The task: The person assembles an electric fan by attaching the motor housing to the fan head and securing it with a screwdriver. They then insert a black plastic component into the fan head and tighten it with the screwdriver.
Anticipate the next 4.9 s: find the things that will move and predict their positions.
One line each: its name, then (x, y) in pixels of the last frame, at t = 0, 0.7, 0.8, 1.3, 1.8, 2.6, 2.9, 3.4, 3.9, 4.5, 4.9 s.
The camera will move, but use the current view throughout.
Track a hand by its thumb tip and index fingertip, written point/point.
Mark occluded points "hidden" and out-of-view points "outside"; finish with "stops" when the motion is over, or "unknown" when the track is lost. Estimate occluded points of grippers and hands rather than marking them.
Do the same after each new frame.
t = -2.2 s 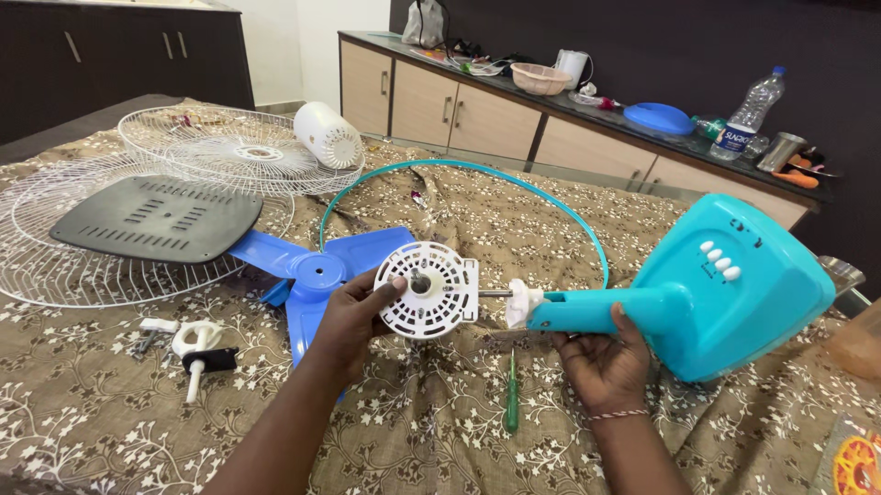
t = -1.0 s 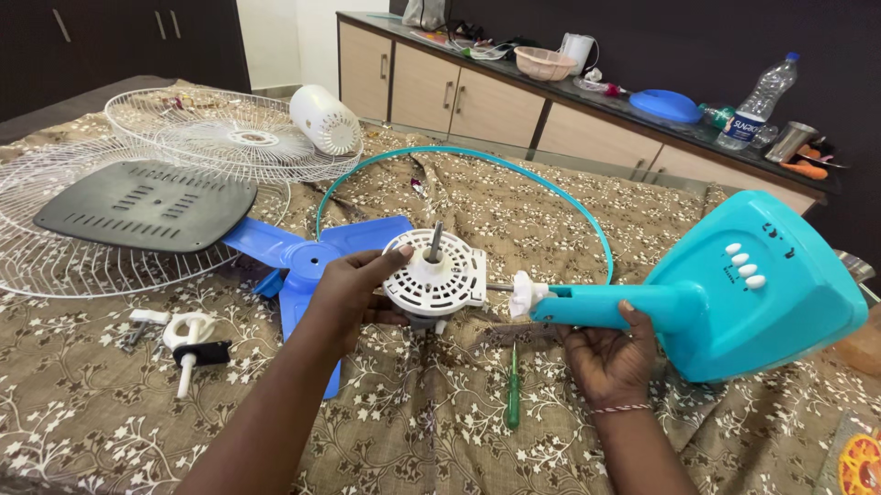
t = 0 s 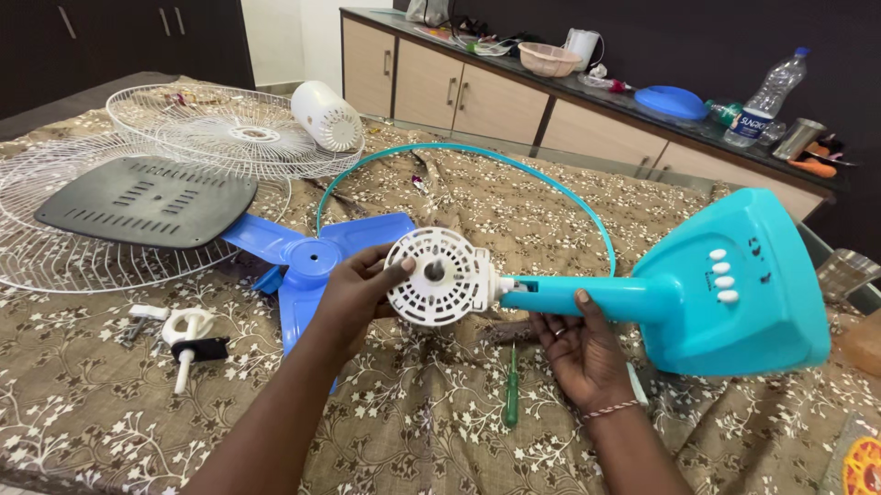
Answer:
teal fan base with neck: (702, 289) (687, 343) (696, 339) (688, 324) (681, 318) (686, 317) (686, 317) (686, 317) (686, 317) (686, 310) (698, 294)
fan motor with white housing: (438, 276) (432, 295) (434, 296) (436, 293) (434, 293) (435, 292) (436, 291) (436, 292) (438, 292) (442, 292) (447, 265)
left hand: (409, 263)/(411, 250) (401, 294)/(408, 259) (403, 296)/(410, 259) (409, 293)/(415, 255) (406, 289)/(413, 258) (406, 287)/(412, 256) (409, 292)/(414, 256) (417, 293)/(409, 252) (431, 285)/(393, 258) (456, 299)/(413, 247) (453, 271)/(418, 228)
right hand: (578, 298)/(572, 292) (591, 285)/(561, 291) (590, 278)/(566, 286) (583, 269)/(566, 276) (579, 265)/(560, 275) (607, 348)/(603, 329) (610, 387)/(601, 360) (581, 353)/(566, 326) (685, 369)/(694, 352) (675, 366)/(716, 357) (680, 354)/(713, 345)

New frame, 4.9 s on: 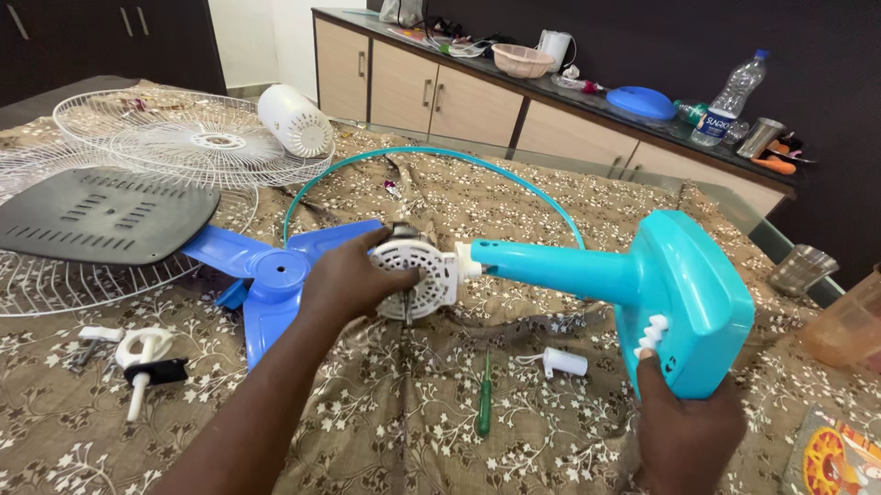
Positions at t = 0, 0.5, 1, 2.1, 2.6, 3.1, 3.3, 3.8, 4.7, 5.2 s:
teal fan base with neck: (661, 298) (600, 285) (583, 272) (561, 271) (552, 268) (527, 269) (520, 273) (511, 286) (488, 301) (476, 308)
fan motor with white housing: (413, 276) (408, 233) (403, 229) (387, 227) (386, 205) (384, 197) (387, 194) (381, 202) stops
black switch block: hidden hidden (589, 293) (589, 293) (589, 293) (589, 293) (589, 293) (484, 304) (440, 344) (424, 351)
left hand: (419, 282)/(385, 238) (411, 249)/(386, 192) (403, 221)/(393, 195) (380, 234)/(369, 249) (363, 200)/(366, 213) (355, 198)/(369, 205) (370, 198)/(380, 211) (413, 250)/(423, 252) (410, 360)/(407, 311) (399, 326)/(394, 306)
right hand: (645, 358)/(677, 348) (564, 342)/(630, 319) (535, 329)/(609, 294) (514, 324)/(590, 286) (482, 320)/(562, 280) (448, 313)/(526, 272) (438, 322)/(515, 272) (434, 331)/(492, 285) (440, 347)/(469, 299) (421, 352)/(442, 313)

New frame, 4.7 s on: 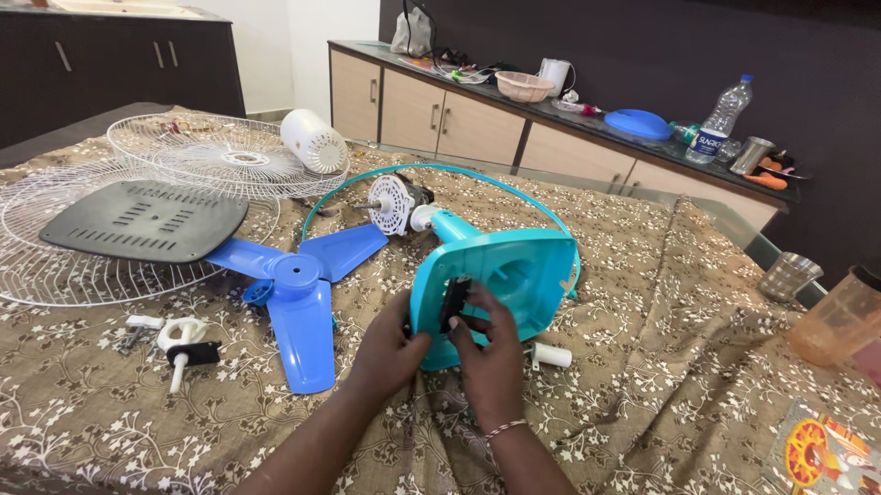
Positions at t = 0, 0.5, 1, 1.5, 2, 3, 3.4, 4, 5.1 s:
black switch block: (453, 302) (440, 307) (434, 308) (430, 310) (430, 299) (426, 304) (435, 301) (432, 299) (431, 306)
left hand: (425, 336)/(423, 296) (416, 306)/(412, 291) (415, 303)/(409, 296) (420, 308)/(413, 291) (415, 307)/(404, 286) (417, 305)/(413, 293) (411, 305)/(408, 260) (424, 314)/(405, 257) (430, 311)/(417, 289)
right hand: (451, 324)/(477, 284) (435, 329)/(453, 297) (435, 325)/(445, 305) (429, 329)/(440, 308) (422, 316)/(446, 295) (420, 307)/(445, 287) (429, 306)/(457, 291) (434, 304)/(456, 289) (440, 299)/(445, 276)

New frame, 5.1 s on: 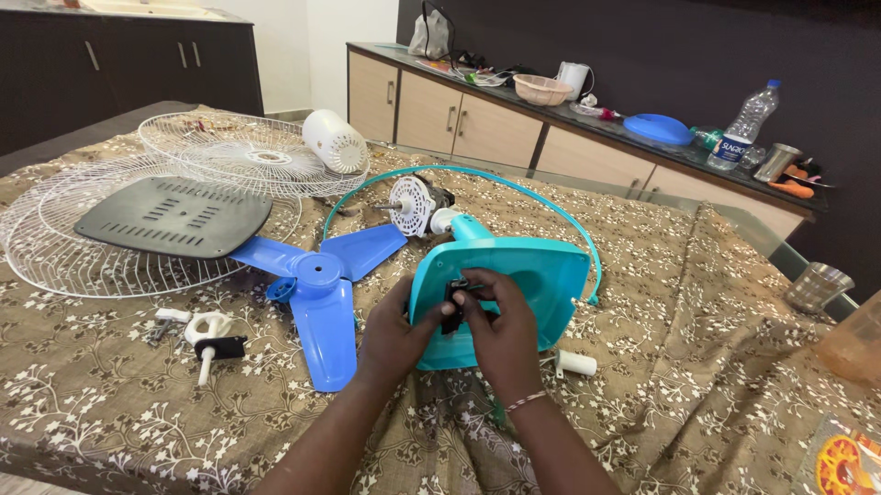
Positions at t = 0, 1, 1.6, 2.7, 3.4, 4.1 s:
left hand: (449, 307)/(436, 285) (464, 326)/(421, 251) (463, 336)/(417, 247) (463, 338)/(420, 246) (461, 339)/(418, 245) (459, 303)/(454, 226)
right hand: (460, 296)/(465, 273) (470, 296)/(466, 291) (459, 293)/(486, 282) (479, 290)/(484, 278) stops

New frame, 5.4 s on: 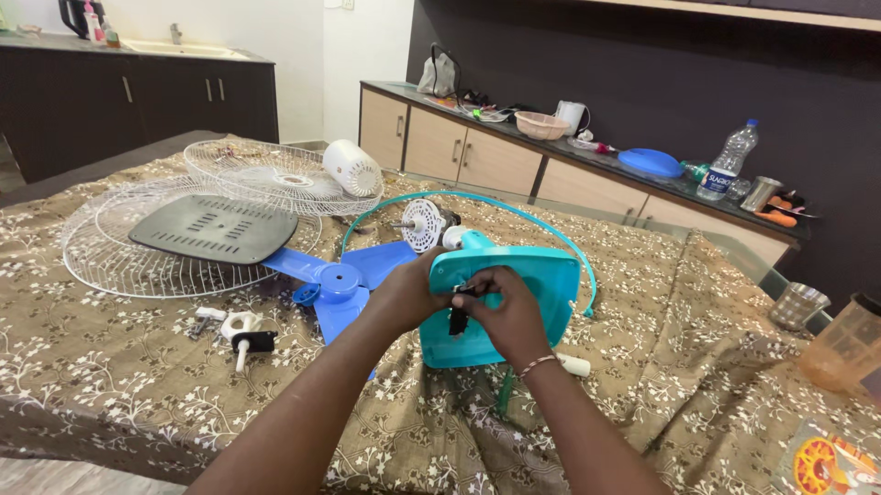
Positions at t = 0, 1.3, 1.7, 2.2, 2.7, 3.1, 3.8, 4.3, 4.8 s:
left hand: (460, 304)/(456, 250) (455, 276)/(445, 248) (465, 300)/(449, 252) stops
right hand: (458, 305)/(473, 291) (451, 308)/(475, 290) (457, 303)/(472, 287) (503, 312)/(505, 301) (563, 389)/(567, 377) (569, 389)/(560, 378) (498, 309)/(498, 305) (470, 291)/(467, 291) (469, 291)/(471, 293)

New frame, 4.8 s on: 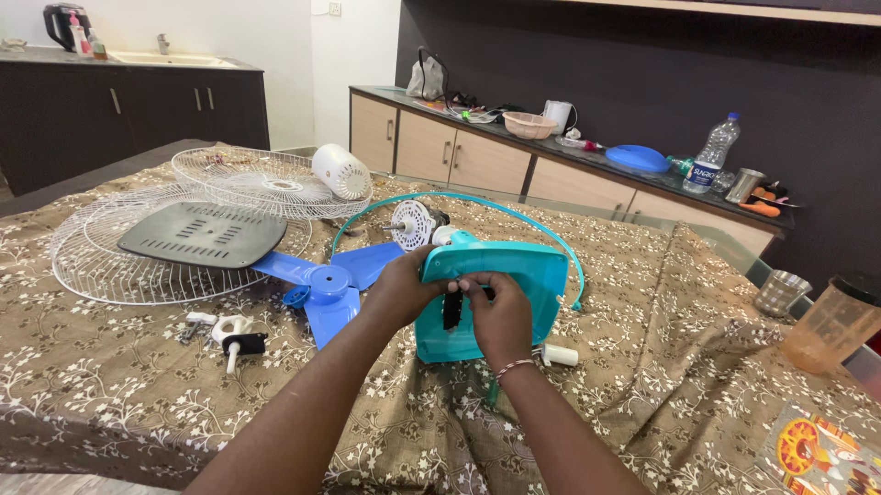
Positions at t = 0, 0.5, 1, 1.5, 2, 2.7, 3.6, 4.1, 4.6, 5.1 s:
green screwdriver: (493, 393) (493, 393) (493, 393) (504, 382) (530, 384) (494, 332) (517, 378) (505, 384) (493, 390) (481, 396)
right hand: (463, 282)/(466, 285) (461, 282)/(465, 283) (472, 294)/(476, 289) (493, 391)/(515, 377) (520, 380)/(530, 382) (484, 336)/(497, 316) (500, 367)/(506, 357) (435, 376)/(437, 361) (433, 367)/(441, 360) (469, 295)/(467, 291)

